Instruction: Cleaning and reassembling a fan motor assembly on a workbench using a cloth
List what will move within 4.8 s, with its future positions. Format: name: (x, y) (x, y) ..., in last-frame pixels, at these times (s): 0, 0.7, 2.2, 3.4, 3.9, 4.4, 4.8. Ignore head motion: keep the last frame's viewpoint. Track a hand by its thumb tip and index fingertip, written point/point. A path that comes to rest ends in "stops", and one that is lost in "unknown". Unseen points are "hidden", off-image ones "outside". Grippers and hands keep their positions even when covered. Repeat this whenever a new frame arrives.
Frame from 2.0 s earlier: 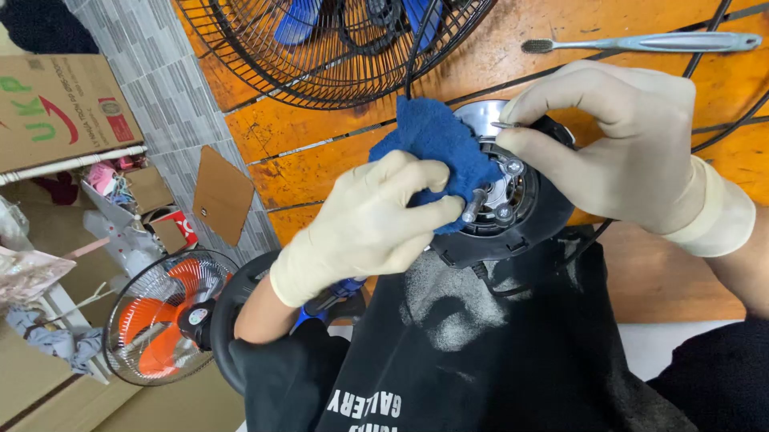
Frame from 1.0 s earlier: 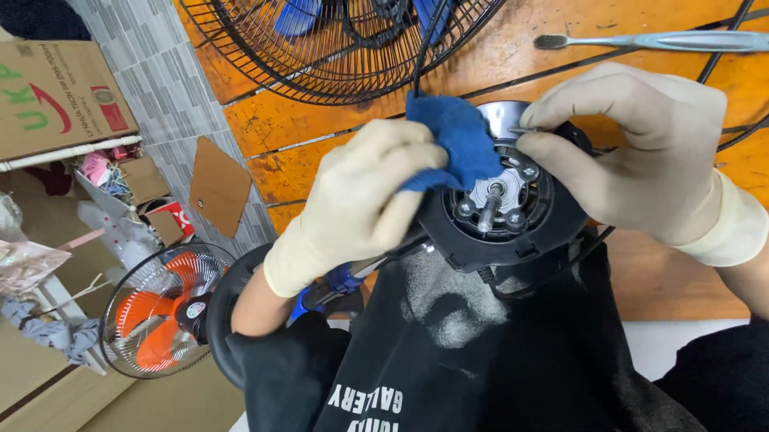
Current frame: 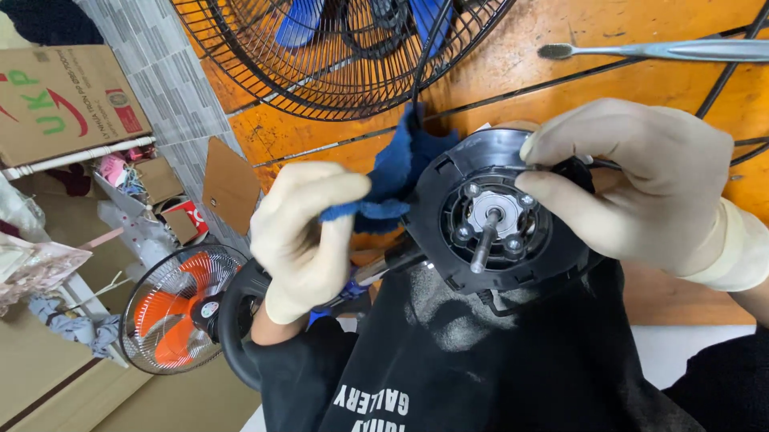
blue cloth: (396, 174) (383, 192) (393, 176) (435, 204) (415, 191) (432, 173) (433, 183)
thin metal pick tool: (519, 168) (519, 175) (543, 171) (582, 120) (569, 126) (556, 131) (553, 133)
black fan motor assembly on stand: (496, 216) (493, 208) (495, 219) (522, 209) (514, 210) (505, 216) (507, 215)
left hand: (344, 193)/(361, 188) (347, 248)/(328, 266) (340, 203)/(342, 214) (469, 197)/(469, 178) (429, 229)/(460, 221) (457, 223)/(492, 190) (451, 225)/(479, 201)
right hand: (515, 166)/(537, 162) (513, 182)/(537, 162) (534, 179)/(550, 159) (598, 113)/(600, 125) (585, 111)/(599, 124) (564, 121)/(579, 126) (560, 119)/(578, 128)

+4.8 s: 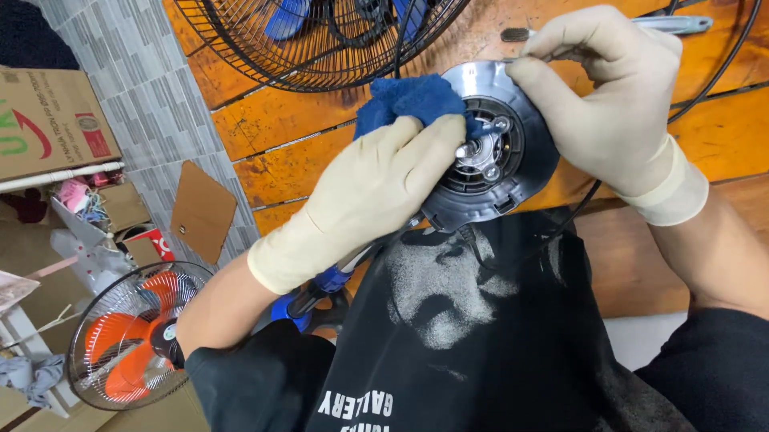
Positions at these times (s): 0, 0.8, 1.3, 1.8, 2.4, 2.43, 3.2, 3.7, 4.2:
blue cloth: (411, 106) (422, 111) (412, 98) (443, 119) (368, 83) (373, 79) (404, 96) (378, 116) (384, 111)
thin metal pick tool: (514, 60) (509, 67) (508, 71) (509, 69) (514, 79) (514, 80) (494, 117) (480, 111) hidden
black fan motor assembly on stand: (479, 146) (477, 149) (477, 149) (470, 149) (473, 147) (472, 147) (474, 147) (427, 154) (448, 158)
left hand: (429, 150)/(454, 120) (427, 141)/(399, 90) (427, 149)/(436, 135) (433, 132)/(439, 138) (336, 96)/(329, 91) (348, 99)/(338, 94) (440, 151)/(481, 117) (373, 137)/(379, 81) (339, 112)/(349, 89)
right hand: (519, 48)/(535, 51) (516, 60)/(530, 56) (508, 63)/(525, 62) (511, 65)/(528, 62) (521, 73)/(530, 67) (522, 76)/(531, 69) (497, 127)/(504, 117) (489, 117)/(495, 99) (455, 124)/(477, 111)

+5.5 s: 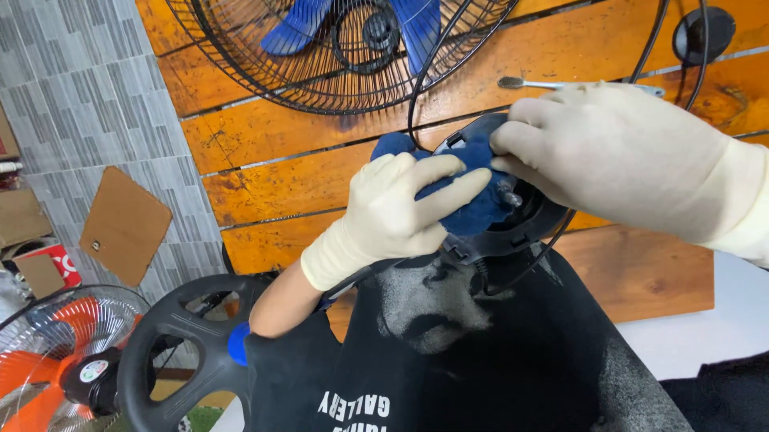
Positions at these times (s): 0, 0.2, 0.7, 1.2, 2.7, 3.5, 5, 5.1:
blue cloth: (466, 192) (458, 190) (458, 196) (450, 182) (450, 179) (449, 174) (468, 202) (466, 203)
left hand: (446, 204)/(484, 173) (458, 204)/(474, 171) (453, 206)/(458, 188) (444, 199)/(462, 194) (451, 199)/(487, 203) (455, 197)/(473, 183) (473, 207)/(478, 175) (477, 213)/(479, 176)
right hand: (499, 164)/(530, 148) (493, 169)/(497, 144) (512, 158)/(527, 133) (507, 158)/(517, 138) (541, 165)/(522, 154) (549, 128)/(532, 127) (539, 137)/(508, 151) (532, 145)/(507, 158)

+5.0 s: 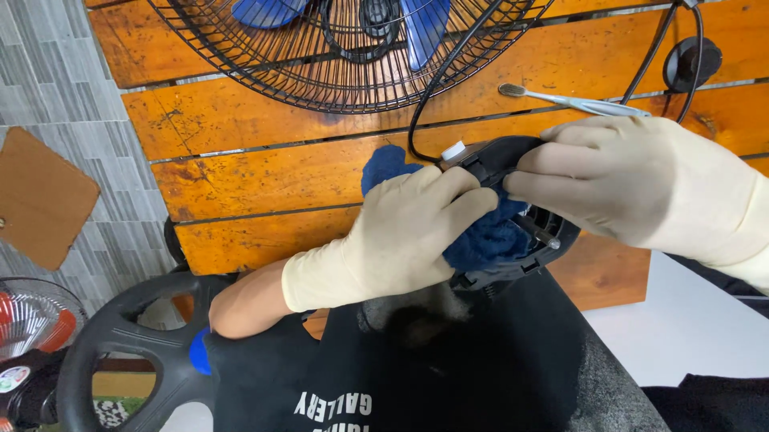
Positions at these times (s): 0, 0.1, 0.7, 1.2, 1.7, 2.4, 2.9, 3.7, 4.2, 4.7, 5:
blue cloth: (475, 228) (473, 230) (479, 223) (481, 229) (475, 225) (480, 226) (442, 188) (399, 159) (521, 170) (507, 166) (503, 172)
thin metal pick tool: hidden hidden hidden hidden hidden hidden (556, 155) (585, 143) (573, 162) (526, 174) hidden
left hand: (479, 234)/(486, 201) (484, 241)/(489, 204) (477, 235)/(508, 205) (475, 247)/(514, 185) (455, 235)/(508, 184) (480, 228)/(524, 185) (434, 178)/(415, 159) (425, 143)/(407, 147) (543, 184)/(540, 166) (507, 215)/(519, 192) (506, 216)/(535, 187)
right hand: (553, 168)/(519, 178) (547, 177)/(518, 186) (571, 192)/(554, 177) (570, 190)/(529, 171) (564, 185)/(523, 162) (559, 176)/(539, 160) (582, 148)/(586, 139) (604, 157)/(610, 122) (593, 183)/(598, 139) (579, 175)/(546, 164) (561, 175)/(546, 165)

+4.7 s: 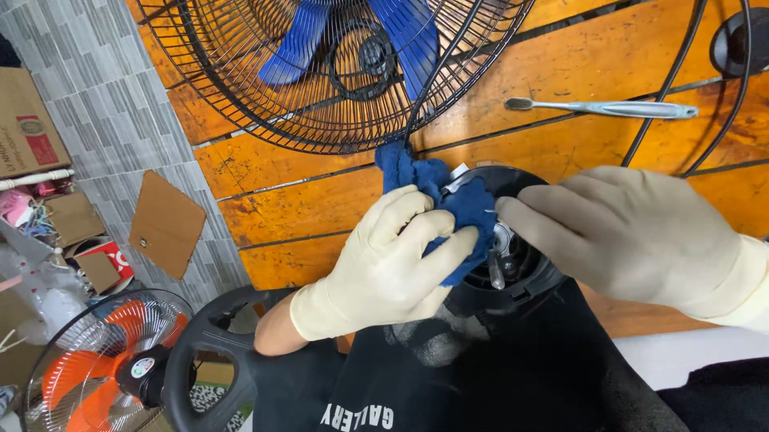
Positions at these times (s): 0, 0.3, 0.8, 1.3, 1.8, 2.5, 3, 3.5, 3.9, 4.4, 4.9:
blue cloth: (457, 210) (454, 215) (441, 222) (447, 227) (444, 223) (376, 242) (455, 222) (443, 233) (442, 233) (445, 239) (388, 215)
thin metal pick tool: (491, 211) hidden hidden hidden hidden (515, 203) hidden hidden hidden hidden (540, 208)
black fan motor assembly on stand: (502, 242) (494, 244) (491, 249) (488, 248) (481, 248) (448, 272) (489, 255) (486, 254) (484, 250) (488, 252) (490, 241)
left hand: (455, 259)/(472, 234) (457, 258)/(489, 229) (431, 254)/(465, 234) (442, 256)/(454, 235) (431, 251)/(464, 231) (371, 220)/(382, 229) (447, 272)/(476, 226) (448, 251)/(473, 234) (449, 252)/(471, 227) (443, 251)/(471, 228) (376, 198)/(358, 199)
right hand: (552, 208)/(507, 202) (522, 213)/(505, 205) (519, 227)/(495, 203) (521, 212)/(493, 204) (510, 214)/(478, 201) (530, 216)/(537, 188) (528, 219)/(502, 201) (514, 220)/(517, 211) (516, 233)/(491, 206) (530, 208)/(529, 225) (592, 225)/(553, 185)

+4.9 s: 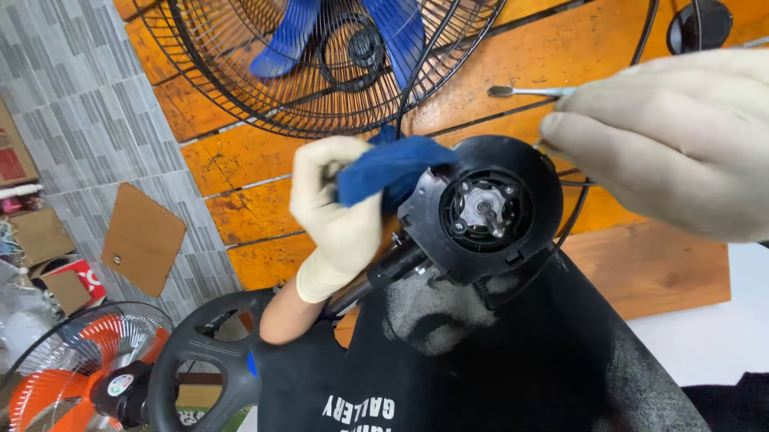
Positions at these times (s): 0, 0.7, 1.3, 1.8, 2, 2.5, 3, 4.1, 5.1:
blue cloth: (390, 170) (389, 162) (473, 166) (462, 173) (450, 176) (456, 181) (468, 169) (466, 188) (461, 168)
thin metal pick tool: (541, 146) (567, 139) (516, 175) hidden hidden hidden hidden hidden hidden
left hand: (379, 154)/(360, 155) (391, 176)/(365, 199) (462, 193)/(498, 176) (448, 192)/(488, 159) (458, 166)/(470, 155) (458, 178)/(488, 166) (462, 180)/(498, 174) (471, 181)/(503, 165) (451, 162)/(482, 150)
right hand: (591, 157)/(552, 123) (591, 179)/(583, 139) (564, 179)/(530, 163) (516, 167)/(529, 172) (518, 163)/(513, 154) (547, 159)/(550, 171) (535, 152)/(543, 175) (551, 168)/(551, 179) (519, 170)/(517, 160)

